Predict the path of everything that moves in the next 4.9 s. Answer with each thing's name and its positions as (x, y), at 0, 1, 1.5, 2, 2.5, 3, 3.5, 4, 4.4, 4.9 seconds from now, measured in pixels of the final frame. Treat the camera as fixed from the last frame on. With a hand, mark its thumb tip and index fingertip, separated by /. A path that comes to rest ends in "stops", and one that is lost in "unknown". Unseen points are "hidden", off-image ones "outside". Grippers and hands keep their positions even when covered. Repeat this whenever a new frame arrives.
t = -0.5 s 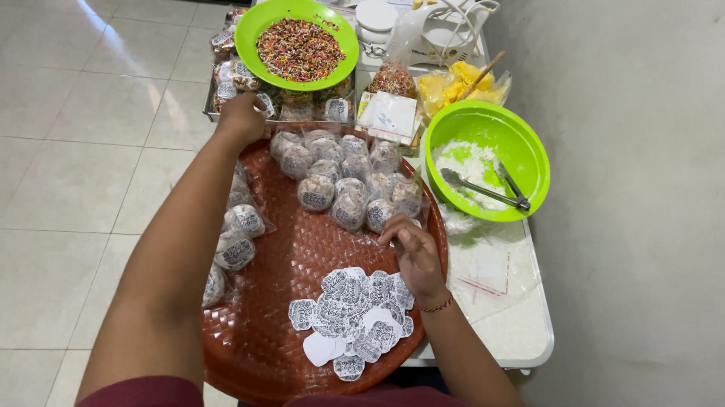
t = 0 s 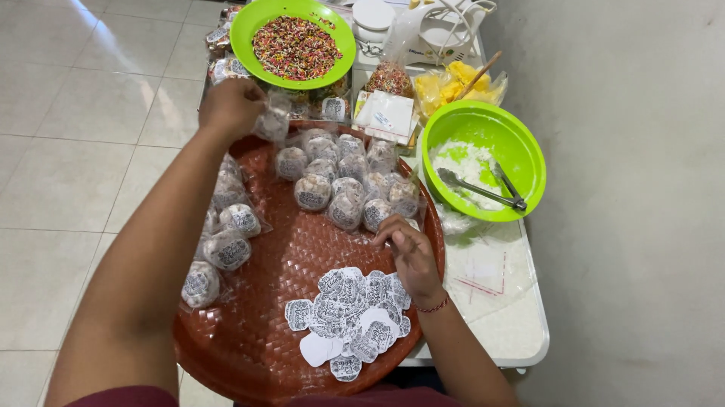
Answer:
plastic-wrapped powdered ball without label: (272, 122) (334, 293) stops
plastic-wrapped powdered ball with label: (291, 163) (291, 163) (286, 162) (272, 135) (257, 147) (253, 148) stops
plastic-wrapped powdered ball with label: (313, 191) (313, 191) (313, 191) (313, 191) (313, 191) (313, 191) (308, 191) (285, 147) (291, 141) (286, 141)
left hand: (263, 106)/(264, 102) (295, 206)/(291, 188) (279, 136)/(275, 122) (264, 127)/(258, 116) (249, 141)/(237, 119) (287, 157)/(290, 150) (301, 182)/(304, 173) (276, 131)/(273, 130) (283, 127)/(279, 121) (262, 151)/(262, 121)
right hand: (398, 233)/(375, 243) (393, 236)/(372, 246) (390, 239)/(371, 246) (384, 242)/(366, 250) (383, 243)/(365, 250) (380, 245)/(364, 252) stops

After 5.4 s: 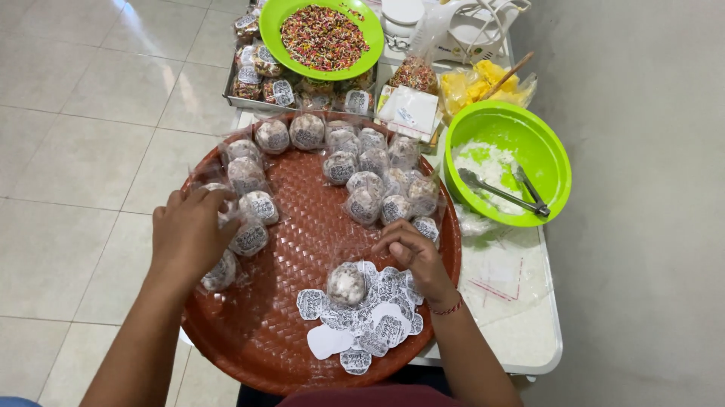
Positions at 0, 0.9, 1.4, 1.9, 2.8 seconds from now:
plastic-wrapped powdered ball with label: (247, 236) (308, 150) stops
plastic-wrapped powdered ball with label: (219, 270) (219, 270) (219, 270) (212, 266) (290, 162)
left hand: (238, 223)/(233, 201) (300, 133)/(298, 130) (258, 166)/(250, 139) (201, 247)/(201, 217) (271, 154)/(273, 161)

